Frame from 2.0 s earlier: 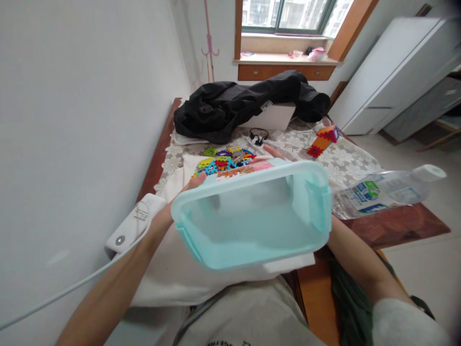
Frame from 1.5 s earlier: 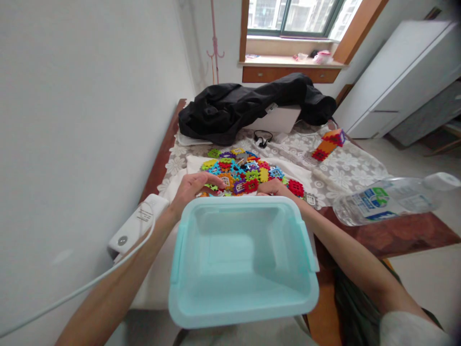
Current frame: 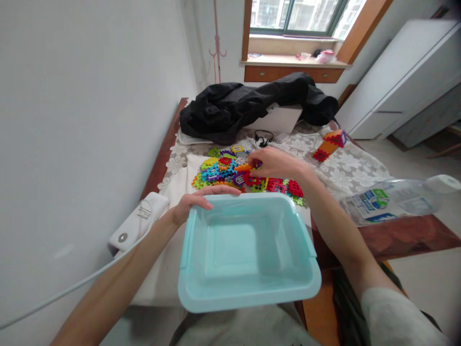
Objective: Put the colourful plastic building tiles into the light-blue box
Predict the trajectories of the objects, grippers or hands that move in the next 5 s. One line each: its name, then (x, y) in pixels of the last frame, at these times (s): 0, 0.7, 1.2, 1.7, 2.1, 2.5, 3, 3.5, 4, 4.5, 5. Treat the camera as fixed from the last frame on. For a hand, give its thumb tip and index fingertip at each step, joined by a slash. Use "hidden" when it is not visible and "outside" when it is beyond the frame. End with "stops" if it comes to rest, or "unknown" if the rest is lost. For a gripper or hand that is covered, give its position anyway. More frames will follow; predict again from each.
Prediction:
light-blue plastic box: (249, 250) (248, 247) (249, 250) (246, 234) (252, 239) stops
orange square tile: (244, 168) (247, 155) (248, 247) stops
light-blue triangular tile: hidden hidden hidden hidden hidden (248, 148) (237, 261) stops
grey window tile: hidden hidden hidden hidden hidden (243, 158) (273, 251) stops
red window tile: hidden hidden hidden hidden hidden hidden hidden (244, 177) (246, 170) (259, 249) (259, 249)
left hand: (208, 211)/(236, 194) (210, 207)/(233, 191) (213, 209)/(233, 192) (209, 193)/(223, 183) (219, 196)/(232, 186) stops
right hand: (251, 173)/(250, 170) (251, 161)/(257, 159) (242, 179)/(232, 160) (246, 173)/(237, 168) (245, 172)/(236, 166) (246, 158)/(248, 157) (241, 180)/(231, 163) (248, 175)/(240, 175) (254, 171)/(246, 163) (249, 180)/(237, 160) (252, 175)/(245, 175)

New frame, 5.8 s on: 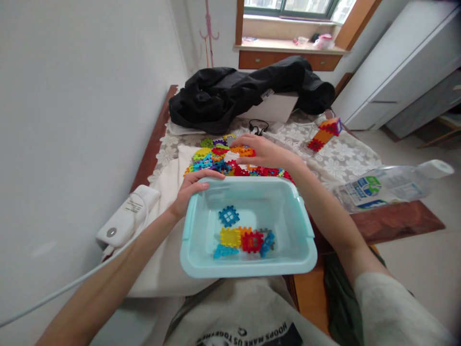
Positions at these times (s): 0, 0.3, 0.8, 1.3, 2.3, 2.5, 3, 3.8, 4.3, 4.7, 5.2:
orange tile with white window: hidden hidden hidden hidden hidden (237, 157) (235, 165) (235, 241) stops
orange square tile: hidden hidden hidden hidden hidden hidden (246, 168) (251, 213) stops
red window tile: hidden hidden hidden hidden hidden hidden hidden hidden (239, 168) (241, 168) (250, 188)
right hand: (237, 166)/(228, 152) (242, 169)/(237, 166) (248, 162)/(239, 156) (244, 163)/(233, 156) (247, 161)/(239, 162) (247, 157)/(239, 157) (245, 159)/(241, 158) (236, 163)/(228, 155) (239, 174)/(233, 174) (240, 174)/(237, 173) (249, 178)/(240, 167)

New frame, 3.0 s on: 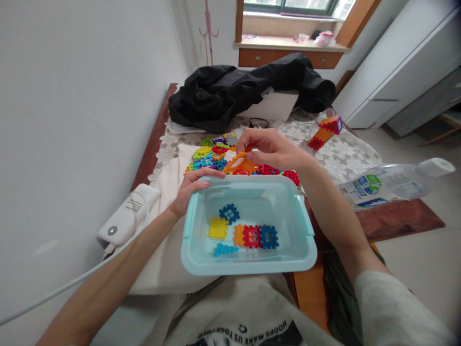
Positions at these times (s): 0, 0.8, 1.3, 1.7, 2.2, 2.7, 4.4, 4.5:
orange tile with white window: (235, 163) (235, 239) stops
orange square tile: (246, 166) (251, 211) stops
red window tile: hidden hidden (239, 167) (241, 167) (250, 187) (244, 239) stops
right hand: (244, 158)/(241, 157) (236, 161)/(228, 154) (239, 173)/(233, 173) (240, 172)/(237, 172) (249, 176)/(240, 165) (235, 179)/(225, 167) (236, 175)/(225, 171) (238, 174)/(227, 170)

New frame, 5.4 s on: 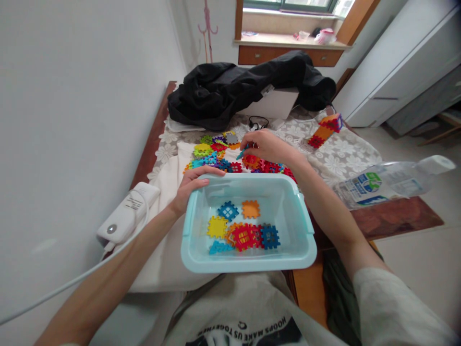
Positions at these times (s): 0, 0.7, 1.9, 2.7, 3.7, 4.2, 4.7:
turquoise square tile: (245, 151) (247, 185) (219, 210) stops
orange open frame tile: hidden (268, 190) (268, 229) stops
red toothed tiles: hidden hidden (246, 148) (237, 216) stops
blue window tile: (247, 142) (247, 142) (247, 142) (247, 142) (247, 142) (235, 136) (239, 168)
right hand: (245, 152)/(241, 153) (250, 169)/(236, 160) (243, 154)/(243, 152) (234, 173)/(222, 159) (233, 173)/(226, 171) (236, 142)/(230, 137) unknown

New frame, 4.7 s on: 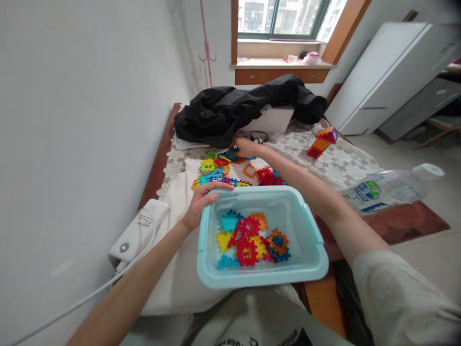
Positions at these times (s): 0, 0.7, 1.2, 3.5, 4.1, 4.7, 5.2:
blue window tile: (245, 175) (263, 247) stops
lime-green window tile: hidden hidden hidden hidden (234, 151) (239, 174) (237, 162)

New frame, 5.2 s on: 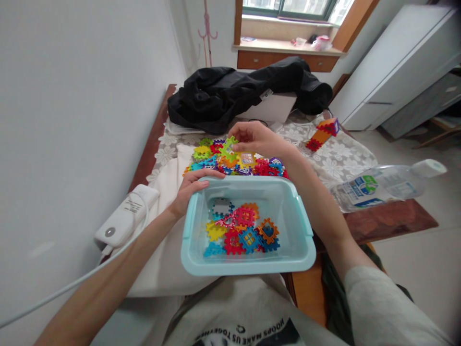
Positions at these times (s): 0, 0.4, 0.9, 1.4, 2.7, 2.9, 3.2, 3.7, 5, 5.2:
lime-green window tile: (229, 149) (213, 234) stops
yellow tile with white window: (230, 161) (229, 216) stops
lime-green window tile: hidden hidden hidden hidden (228, 165) (228, 165) (229, 161) hidden (243, 216) (243, 216)
right hand: (230, 152)/(229, 145) (225, 166)/(224, 167) (221, 177)/(208, 168) (220, 171)/(214, 168) (229, 168)/(217, 161) (231, 170)/(219, 166) (226, 166)/(223, 163) unknown

